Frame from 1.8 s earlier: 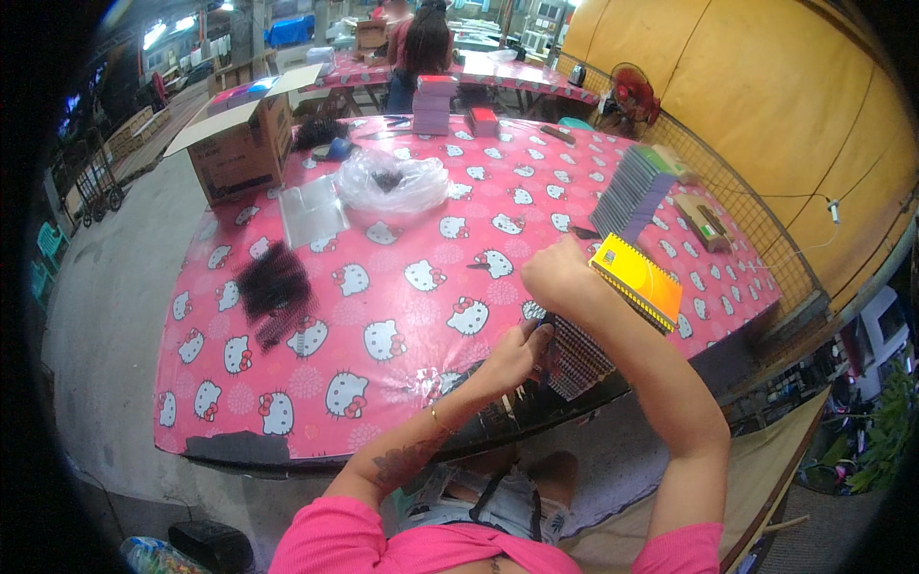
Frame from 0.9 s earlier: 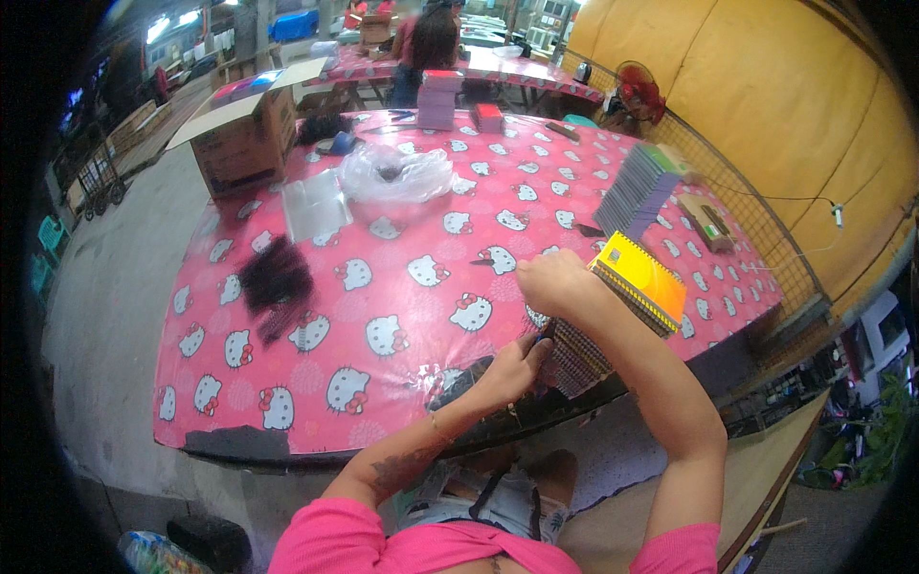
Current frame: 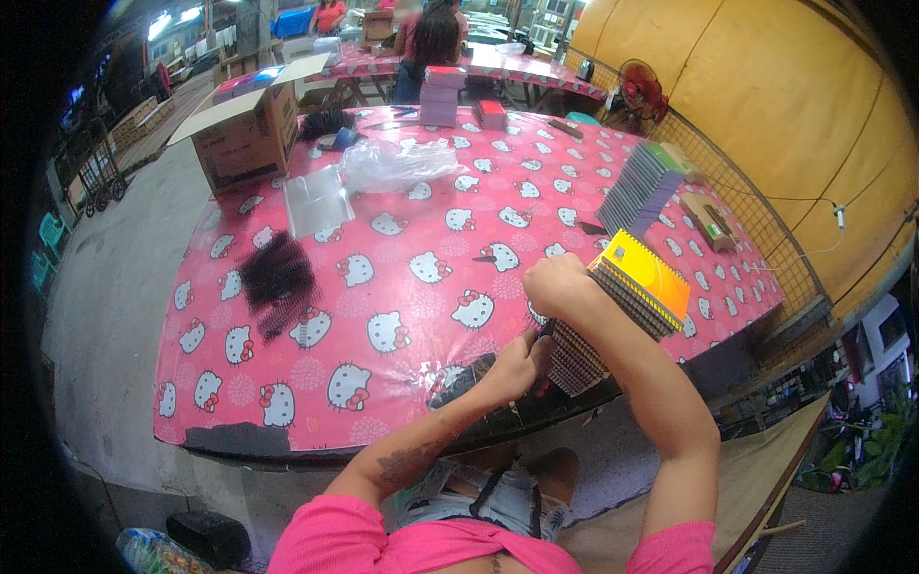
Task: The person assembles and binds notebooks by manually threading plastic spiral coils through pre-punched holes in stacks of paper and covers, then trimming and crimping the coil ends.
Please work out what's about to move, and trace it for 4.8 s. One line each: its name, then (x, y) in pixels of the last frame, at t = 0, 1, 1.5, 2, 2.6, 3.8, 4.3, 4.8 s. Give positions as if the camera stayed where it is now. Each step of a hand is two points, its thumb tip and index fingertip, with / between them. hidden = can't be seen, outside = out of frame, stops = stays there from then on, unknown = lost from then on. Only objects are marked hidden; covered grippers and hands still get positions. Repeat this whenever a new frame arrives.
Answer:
blue-handled cutting pliers: (540, 343) (534, 348) (533, 352) (532, 353) (528, 355) (526, 358) (526, 361) (522, 365)
left hand: (550, 337)/(554, 347) (541, 341)/(545, 350) (541, 348)/(545, 358) (536, 349)/(539, 361) (534, 350)/(533, 366) (531, 353)/(534, 367) (530, 356)/(531, 370) (527, 360)/(528, 374)
right hand: (541, 295)/(542, 292) (537, 303)/(536, 300) (536, 308)/(532, 306) (532, 311)/(528, 307) (527, 314)/(524, 310) (522, 325)/(521, 320) (520, 326)/(518, 321) (512, 321)/(509, 321)

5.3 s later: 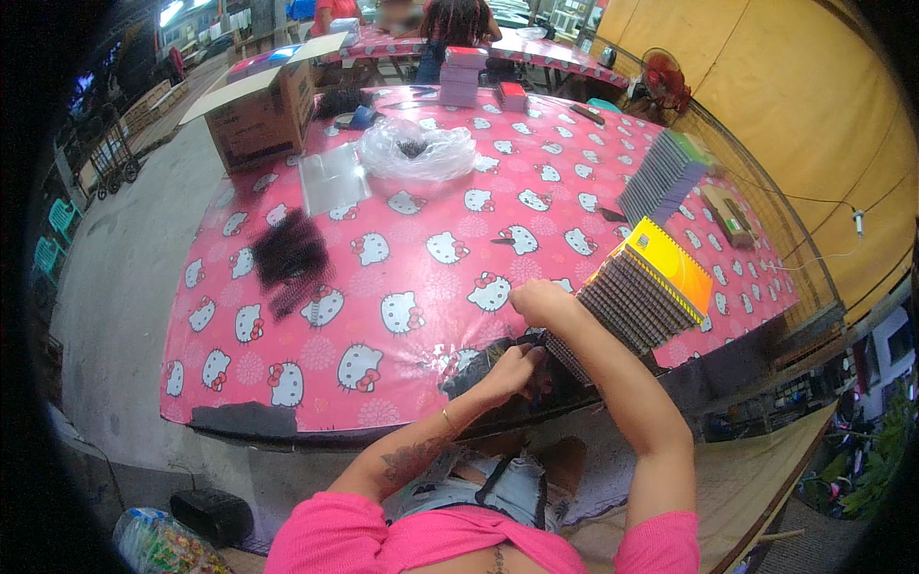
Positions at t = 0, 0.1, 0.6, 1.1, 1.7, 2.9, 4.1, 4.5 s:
blue-handled cutting pliers: (536, 354) (537, 353) (533, 357) (536, 372) (532, 378) (462, 325) (434, 339) (434, 339)
handful of black coil offcuts: hidden hidden hidden hidden hidden (503, 287) (436, 228) (403, 149)
left hand: (542, 346)/(543, 363) (545, 345)/(544, 362) (540, 348)/(546, 364) (542, 350)/(549, 363) (538, 348)/(544, 363) (465, 333)/(450, 314) (415, 200)/(440, 204) (390, 135)/(397, 145)
right hand: (528, 309)/(523, 307) (532, 314)/(527, 310) (523, 315)/(522, 313) (524, 316)/(523, 314) (523, 318)/(522, 317) (492, 298)/(493, 283) (484, 349)/(494, 329) (472, 349)/(478, 333)

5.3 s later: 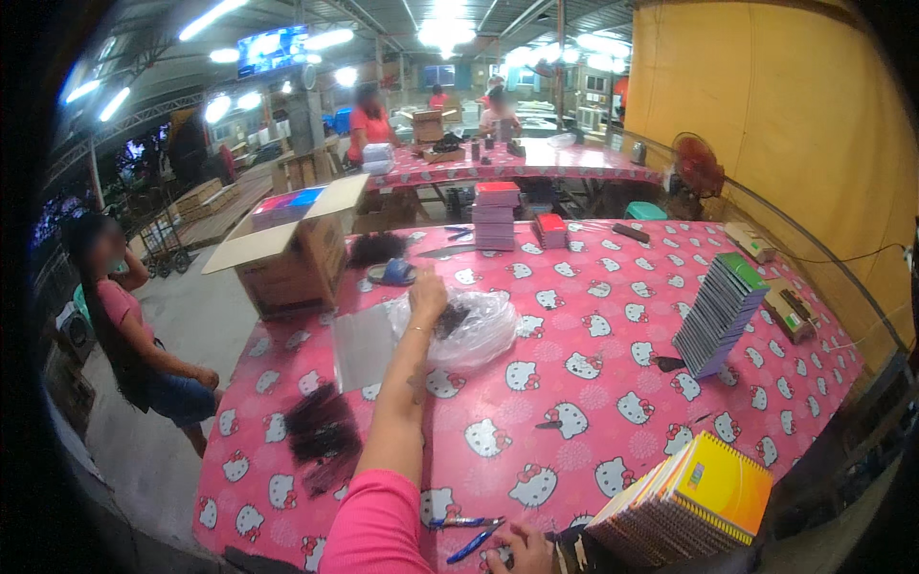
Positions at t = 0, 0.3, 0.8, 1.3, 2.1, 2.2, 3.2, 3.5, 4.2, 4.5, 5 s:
blue-handled cutting pliers: (472, 532) (472, 532) (472, 532) (480, 536) (611, 531) (617, 529) (637, 527) (631, 536) (625, 533) (625, 538) (619, 534)
left hand: (439, 280)/(429, 266) (434, 291)/(433, 287) (429, 291)/(423, 269) (505, 514)/(510, 478) (584, 526)/(606, 510) (590, 525)/(613, 510) (610, 526)/(634, 513) (621, 533)/(630, 504) (603, 522)/(623, 511) stops
right hand: (494, 554)/(502, 536) (489, 560)/(498, 539) (488, 559)/(496, 535) (504, 556)/(510, 540) (677, 513)/(678, 452) (672, 514)/(671, 453) (672, 515)/(674, 469) stops

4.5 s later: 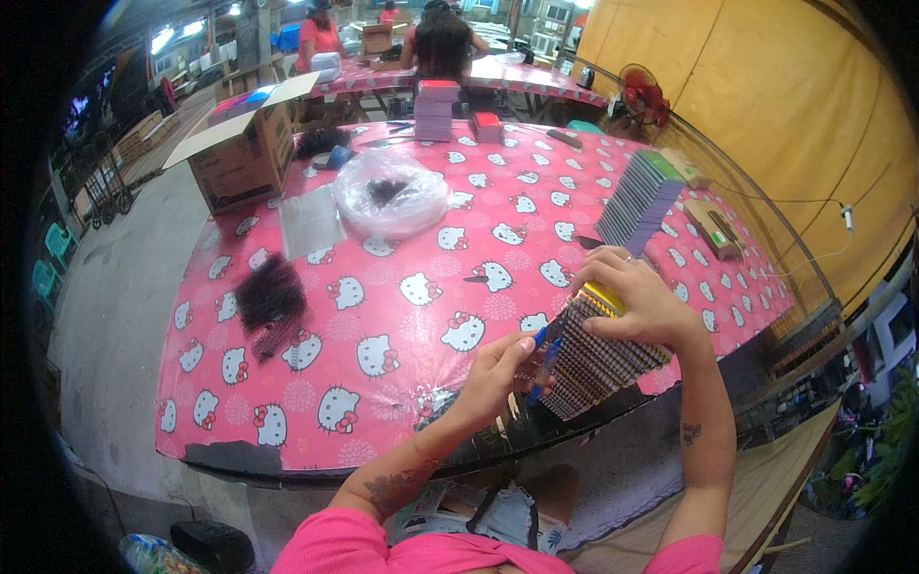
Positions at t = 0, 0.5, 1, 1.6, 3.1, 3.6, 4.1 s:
blue-handled cutting pliers: (546, 352) (540, 354) (538, 356) (534, 354) (526, 366) stops
left hand: (529, 342)/(544, 336) (524, 345)/(543, 343) (526, 352)/(537, 343) (527, 358)/(533, 350) (512, 357)/(528, 358) (510, 361)/(526, 364) (511, 366)/(527, 374)

